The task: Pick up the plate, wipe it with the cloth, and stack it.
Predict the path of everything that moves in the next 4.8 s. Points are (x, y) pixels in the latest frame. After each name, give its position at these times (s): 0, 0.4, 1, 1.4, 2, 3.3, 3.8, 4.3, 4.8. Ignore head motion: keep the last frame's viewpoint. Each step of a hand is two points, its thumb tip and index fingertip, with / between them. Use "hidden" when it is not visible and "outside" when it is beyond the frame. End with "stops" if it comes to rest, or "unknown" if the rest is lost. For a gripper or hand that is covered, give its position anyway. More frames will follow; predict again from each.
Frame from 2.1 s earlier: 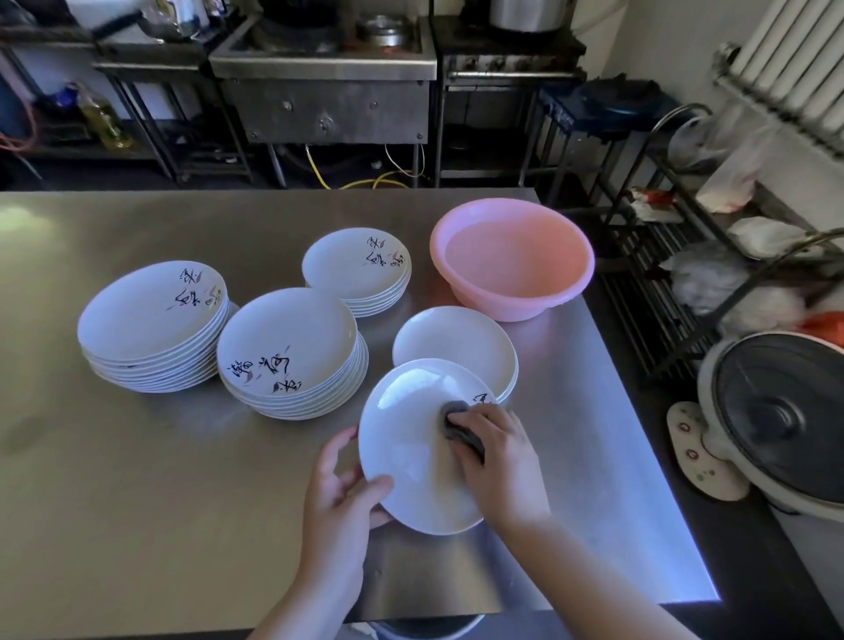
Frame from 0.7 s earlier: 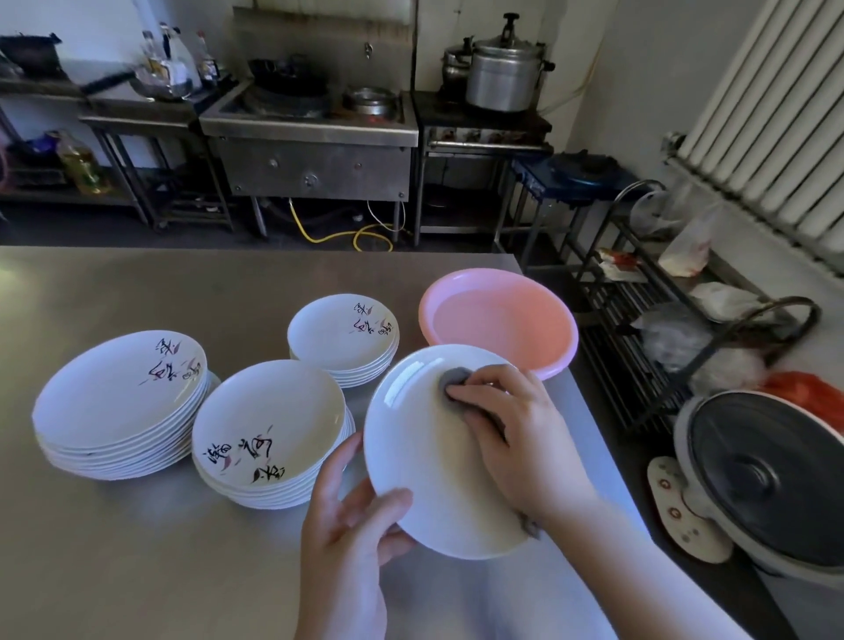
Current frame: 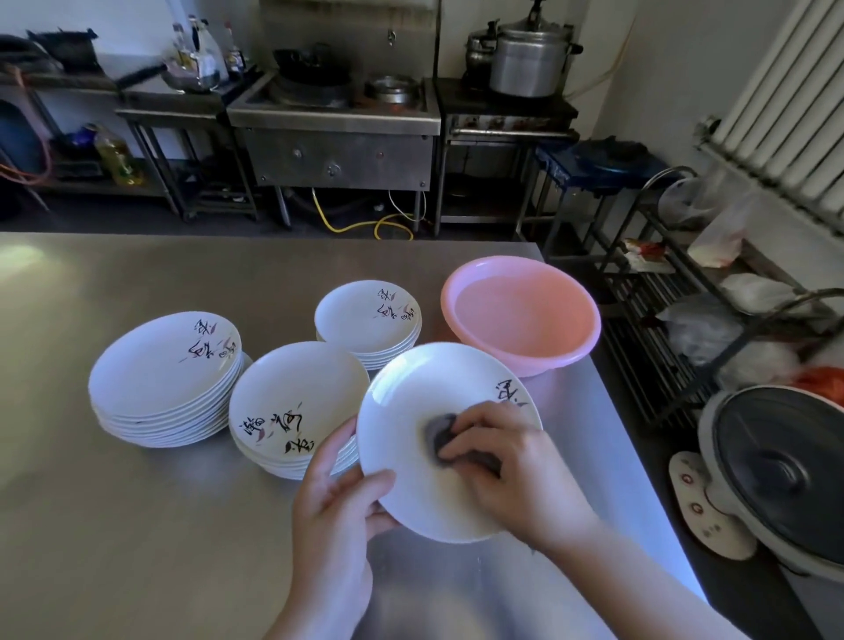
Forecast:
gray cloth: (454, 442) (447, 459) (474, 483) (463, 552) (410, 500) (446, 519) (436, 570) (402, 598) (519, 496)
small white plate with calligraphy: (448, 442) (455, 448) (448, 485) (420, 572) (408, 549) (410, 548) (413, 542) (411, 540) (420, 430)
left hand: (396, 480)/(377, 418) (401, 485)/(379, 426) (397, 519)/(376, 460) (362, 589)/(355, 526) (395, 614)/(365, 494) (366, 622)/(404, 533) (370, 615)/(388, 559) (376, 612)/(392, 567) (353, 419)/(370, 404)
right hand: (466, 458)/(443, 454) (455, 474)/(436, 472) (484, 499)/(464, 495) (470, 574)/(449, 562) (419, 528)/(402, 512) (473, 544)/(445, 536) (455, 593)/(433, 587) (403, 620)/(399, 611) (492, 416)/(478, 420)

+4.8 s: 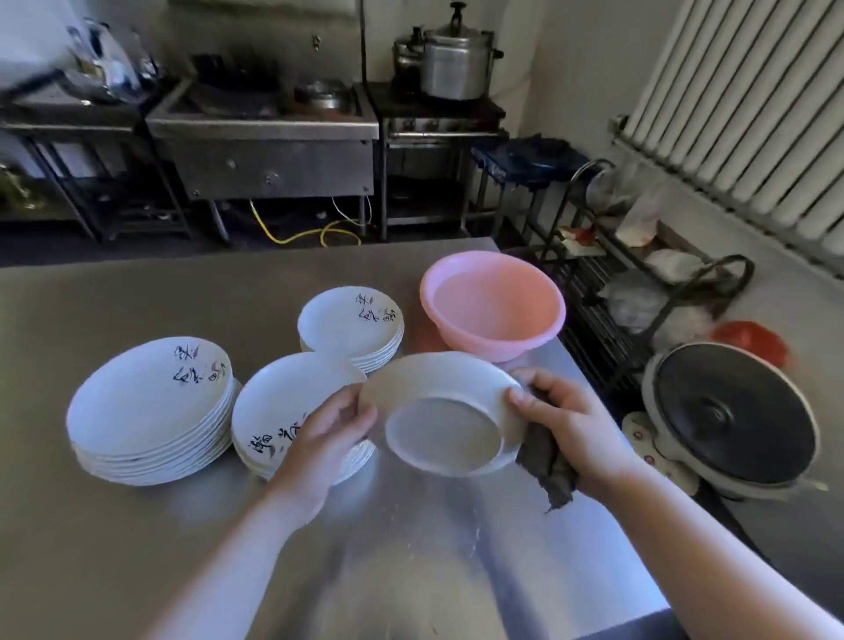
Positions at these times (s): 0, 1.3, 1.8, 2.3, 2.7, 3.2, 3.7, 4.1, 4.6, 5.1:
gray cloth: (545, 455) (582, 336) (558, 322) (501, 349) (568, 333) (511, 334) (562, 357) (537, 336) (514, 367) (549, 404)
small white plate with calligraphy: (446, 414) (511, 378) (522, 368) (479, 294) (483, 311) (505, 366) (481, 371) (480, 340) (462, 352) (447, 403)
left hand: (382, 414)/(390, 400) (480, 387)/(482, 372) (492, 367)/(498, 355) (438, 321)/(457, 298) (426, 332)/(433, 302) (497, 356)/(497, 346) (456, 361)/(443, 374) (448, 347)/(414, 308) (433, 373)/(410, 351) (429, 435)/(398, 399)
right hand: (509, 391)/(497, 397) (564, 298)/(568, 283) (536, 286)/(533, 272) (493, 358)/(485, 345) (549, 312)/(559, 303) (500, 317)/(487, 311) (524, 379)/(527, 350) (534, 348)/(535, 343) (515, 387)/(506, 373) (543, 393)/(545, 358)

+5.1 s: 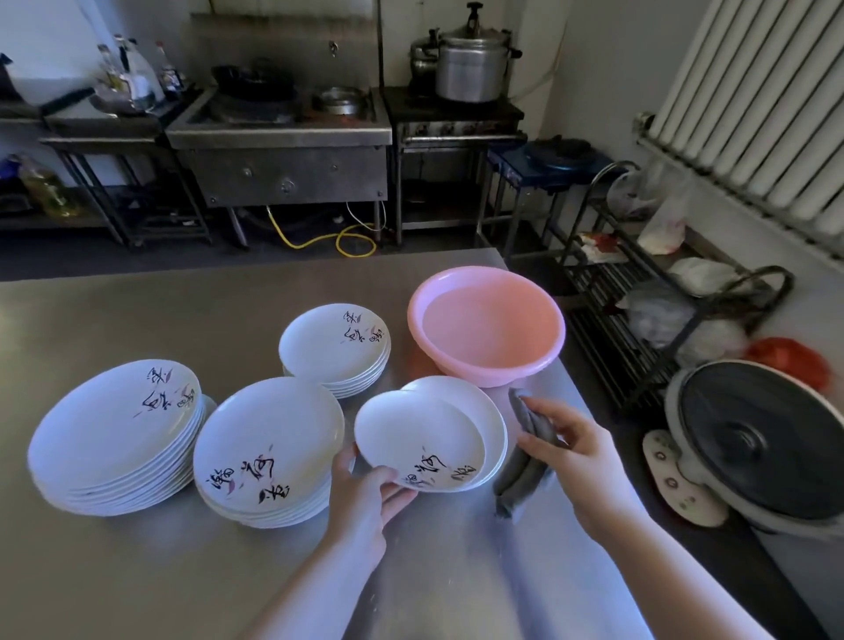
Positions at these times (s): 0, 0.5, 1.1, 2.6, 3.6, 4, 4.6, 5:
gray cloth: (526, 453) (511, 442) (419, 370) (522, 535) (372, 586) (422, 546) (422, 532) (430, 561)
small white plate with calligraphy: (419, 441) (441, 427) (441, 438) stops
small white plate with calligraphy: (334, 343) (334, 343) (329, 330) (415, 586) (404, 601) (394, 605) (390, 613) (385, 612)
left hand: (397, 477)/(369, 433) (417, 461)/(405, 430) (302, 339)/(301, 323) (355, 591)/(350, 569) outside/(349, 530) outside/(367, 535) outside/(397, 589) outside/(388, 587)
right hand: (522, 438)/(523, 400) (505, 432)/(507, 398) (417, 372)/(409, 342) (517, 526)/(523, 490) (388, 624)/(370, 611) (438, 563)/(421, 556) (444, 567)/(420, 551) (446, 593)/(427, 589)

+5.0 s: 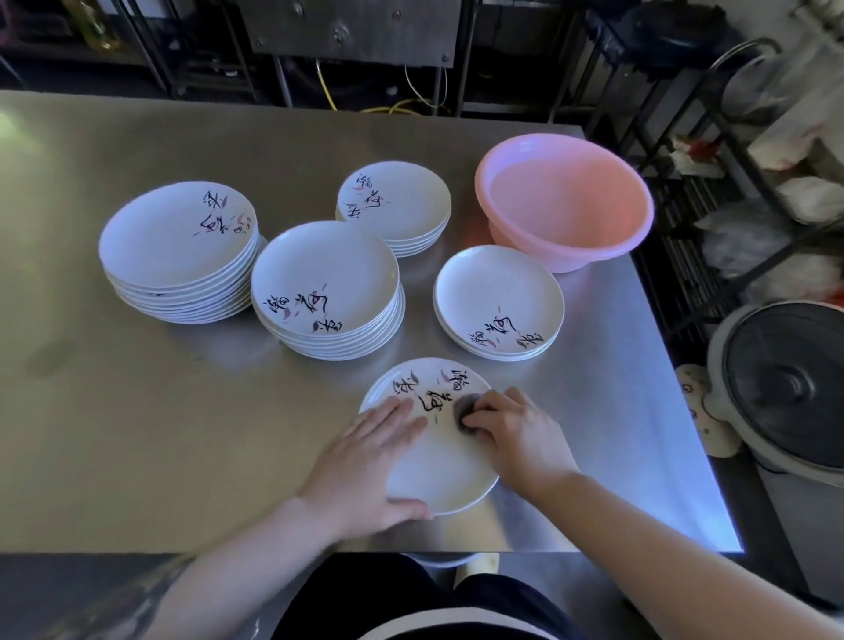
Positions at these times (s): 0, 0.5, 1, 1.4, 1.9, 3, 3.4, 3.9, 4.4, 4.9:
gray cloth: (467, 413) (463, 415) (445, 438) (424, 456) (540, 361) (470, 199) (580, 202) (543, 197) (591, 189) (470, 190)
small white plate with calligraphy: (431, 435) (428, 419) (429, 409) (430, 408) (443, 342) (496, 226) (491, 223) (513, 244) (515, 214) (503, 129)
left hand: (434, 519)/(425, 427) (425, 497)/(432, 402) (412, 473)/(418, 395) (417, 474)/(418, 398) (387, 318)/(390, 305) (429, 241)/(448, 216) (446, 236)/(450, 217) (482, 238)/(492, 225) (464, 221)/(467, 203) (431, 169)/(468, 152)
right hand: (478, 442)/(462, 434) (475, 441)/(458, 435) (466, 453)/(447, 451) (429, 476)/(426, 468) (503, 312)/(494, 316) (474, 228)/(452, 206) (565, 190)/(556, 159) (548, 147)/(526, 119) (592, 143)/(583, 118) (465, 214)/(451, 192)

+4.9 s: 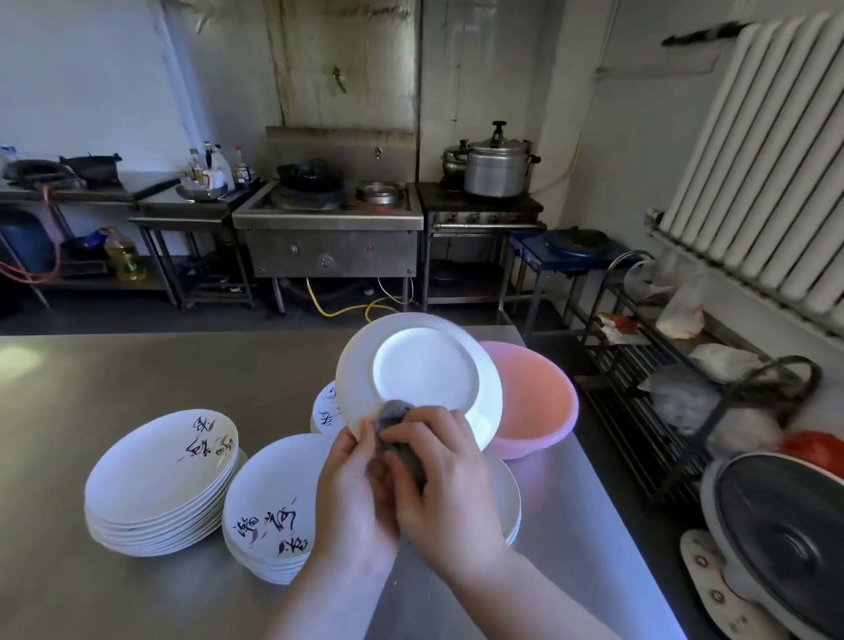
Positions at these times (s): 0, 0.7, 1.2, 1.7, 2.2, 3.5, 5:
gray cloth: (400, 434) (475, 404) (484, 466) (489, 466) (502, 496) (534, 548) (421, 435)
small white plate with calligraphy: (419, 389) (444, 459) (421, 485) (437, 454) (436, 466) (459, 496) (460, 496)
small white plate with calligraphy: (353, 410) (353, 410) (353, 410) (353, 410) (353, 410) (353, 410) (366, 393)
left hand: (372, 419)/(396, 408) (414, 458)/(414, 441) (398, 478)/(393, 483) (400, 448)/(369, 422) (403, 482)/(386, 459) (440, 511)/(419, 489) (326, 396)/(326, 385)
right hand: (398, 451)/(384, 439) (461, 393)/(452, 381) (452, 467)/(436, 443) (482, 475)/(479, 465) (486, 510)/(479, 481) (513, 521)/(522, 497) (416, 431)/(406, 414)

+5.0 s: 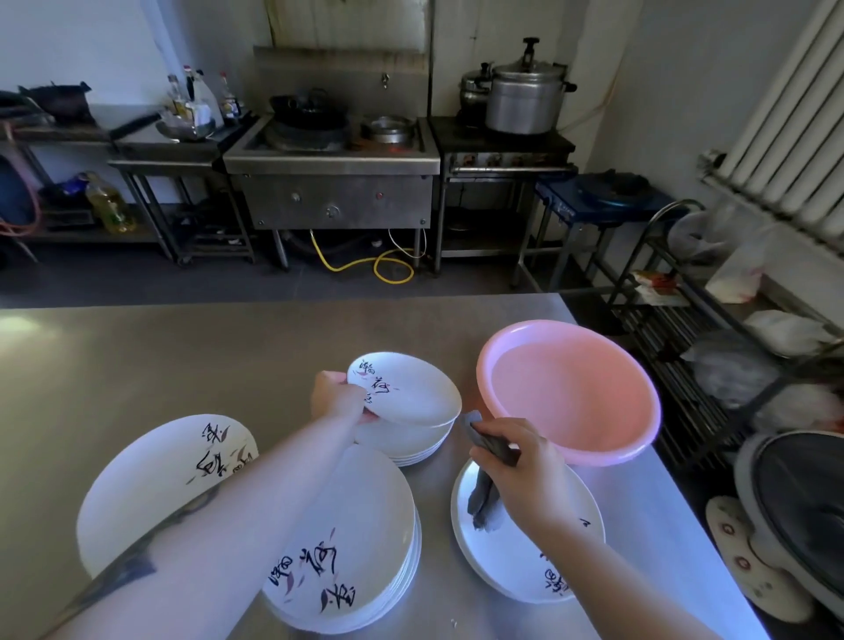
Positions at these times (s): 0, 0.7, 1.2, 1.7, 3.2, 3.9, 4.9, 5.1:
gray cloth: (489, 462) outside outside outside outside outside outside outside
small white plate with calligraphy: (404, 389) outside outside outside outside outside outside outside
left hand: (358, 397)/(357, 383) outside outside outside outside outside outside outside
right hand: (480, 454)/(469, 436) outside/(604, 627) outside outside outside outside outside outside

